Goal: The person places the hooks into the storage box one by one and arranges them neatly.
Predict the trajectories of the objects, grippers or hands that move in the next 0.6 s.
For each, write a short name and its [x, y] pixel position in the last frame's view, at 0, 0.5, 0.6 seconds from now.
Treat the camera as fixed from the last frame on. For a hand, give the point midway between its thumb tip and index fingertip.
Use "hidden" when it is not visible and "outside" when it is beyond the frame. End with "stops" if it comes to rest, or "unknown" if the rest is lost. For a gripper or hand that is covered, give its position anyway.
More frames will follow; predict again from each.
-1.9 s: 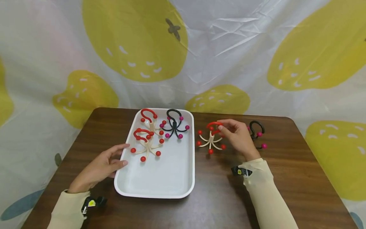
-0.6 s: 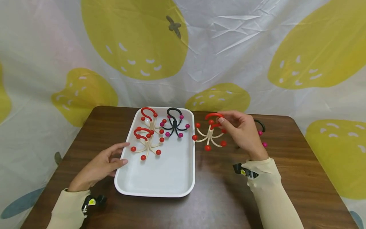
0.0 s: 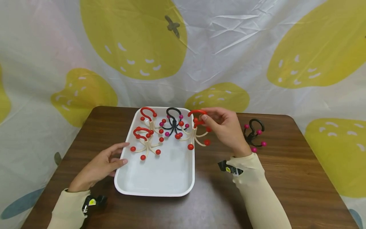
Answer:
red and beige multi-prong hook: [194, 132] [179, 135] [177, 135]
right hand: [202, 115] [186, 117] [184, 118]

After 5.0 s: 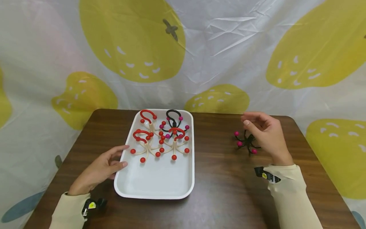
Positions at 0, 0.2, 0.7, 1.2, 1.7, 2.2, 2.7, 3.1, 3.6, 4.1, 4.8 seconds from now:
black and pink multi-prong hook: [250, 138] [250, 138] [250, 138] [250, 138] [250, 138] [252, 139] [252, 138] [250, 136] [241, 137] [226, 140] [203, 149]
right hand: [243, 118] [251, 117] [266, 119] [259, 124] [256, 124] [257, 123] [256, 122] [254, 120] [245, 121] [231, 123] [207, 132]

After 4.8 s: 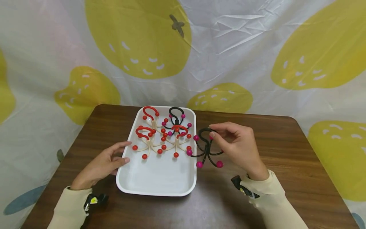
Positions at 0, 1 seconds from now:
black and pink multi-prong hook: [208, 148] [176, 155]
right hand: [211, 131] [176, 139]

